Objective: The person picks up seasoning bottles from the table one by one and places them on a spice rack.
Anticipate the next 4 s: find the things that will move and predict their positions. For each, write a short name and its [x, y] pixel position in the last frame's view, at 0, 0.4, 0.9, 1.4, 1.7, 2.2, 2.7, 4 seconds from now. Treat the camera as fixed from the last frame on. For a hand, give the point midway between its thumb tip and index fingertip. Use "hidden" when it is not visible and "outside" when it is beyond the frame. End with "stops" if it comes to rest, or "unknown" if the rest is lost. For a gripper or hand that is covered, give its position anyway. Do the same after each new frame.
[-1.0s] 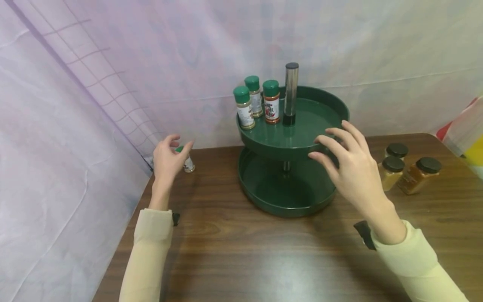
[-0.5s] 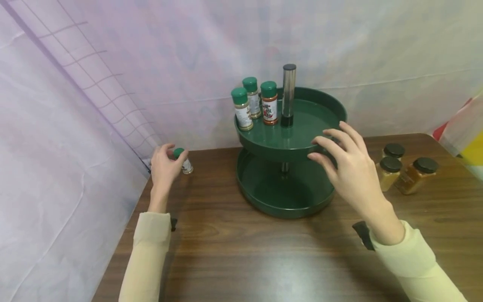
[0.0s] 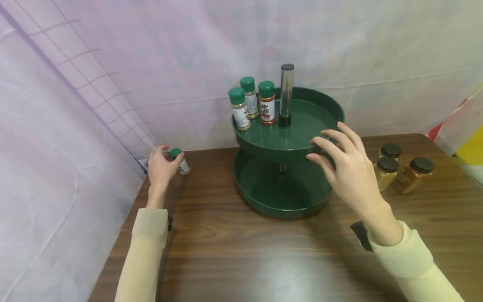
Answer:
green-capped spice bottle with white label: [181, 163] [181, 163] [181, 163] [177, 160] [177, 155] [179, 149] [184, 143] [208, 112]
left hand: [174, 150] [176, 151] [175, 152] [170, 149] [170, 143] [172, 135] [177, 128] [198, 93]

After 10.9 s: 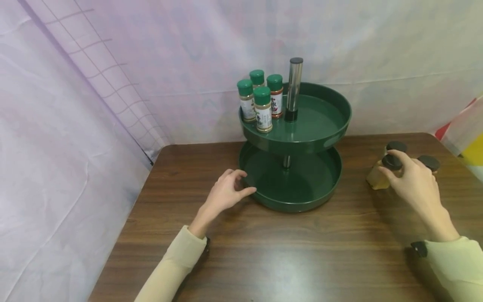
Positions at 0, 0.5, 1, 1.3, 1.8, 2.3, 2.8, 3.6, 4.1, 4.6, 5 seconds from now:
black-lidded jar of yellow powder: [383, 174] [379, 175] [380, 176] [381, 168] [363, 164] [337, 162] [327, 158] [320, 155] [316, 156] stops
right hand: [380, 160] [380, 161] [386, 163] [390, 157] [373, 154] [349, 152] [337, 145] [329, 143] [325, 144] [321, 137] [322, 139]

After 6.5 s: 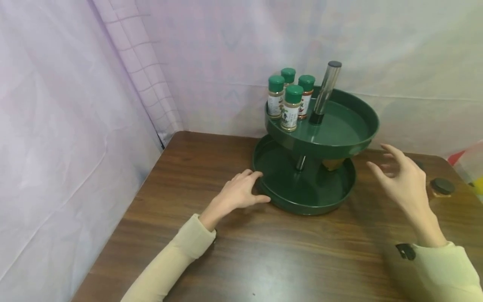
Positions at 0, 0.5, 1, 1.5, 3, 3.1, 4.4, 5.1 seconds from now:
black-lidded jar of orange-brown powder: [438, 190] [438, 190] [438, 190] [438, 190] [429, 197] [429, 197] [411, 176] [372, 163]
right hand: [371, 154] [395, 157] [434, 159] [450, 168] [432, 186] [432, 186] [420, 167] [380, 158]

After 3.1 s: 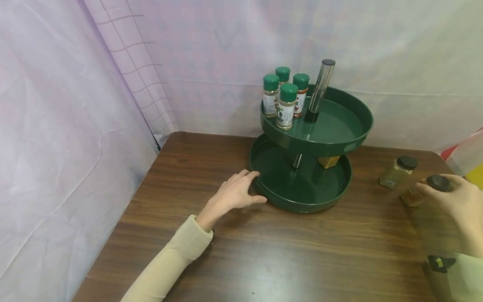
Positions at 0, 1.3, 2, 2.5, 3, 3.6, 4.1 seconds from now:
black-lidded jar of orange-brown powder: [423, 192] [405, 171] [366, 160] [345, 164] [337, 167] [334, 168] [332, 169]
right hand: [426, 181] [414, 163] [375, 155] [351, 155] [337, 157] [333, 157] [329, 158]

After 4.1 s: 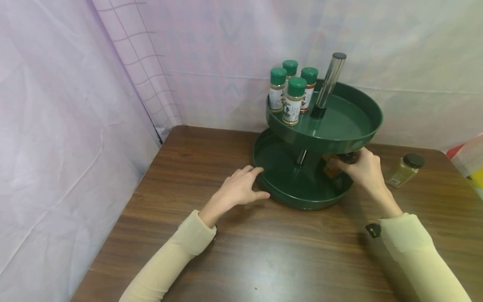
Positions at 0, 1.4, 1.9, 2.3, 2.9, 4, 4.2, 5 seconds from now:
right hand: [335, 155] [359, 151] [383, 149] [401, 149] [414, 152] [403, 160] [402, 161] [411, 153]

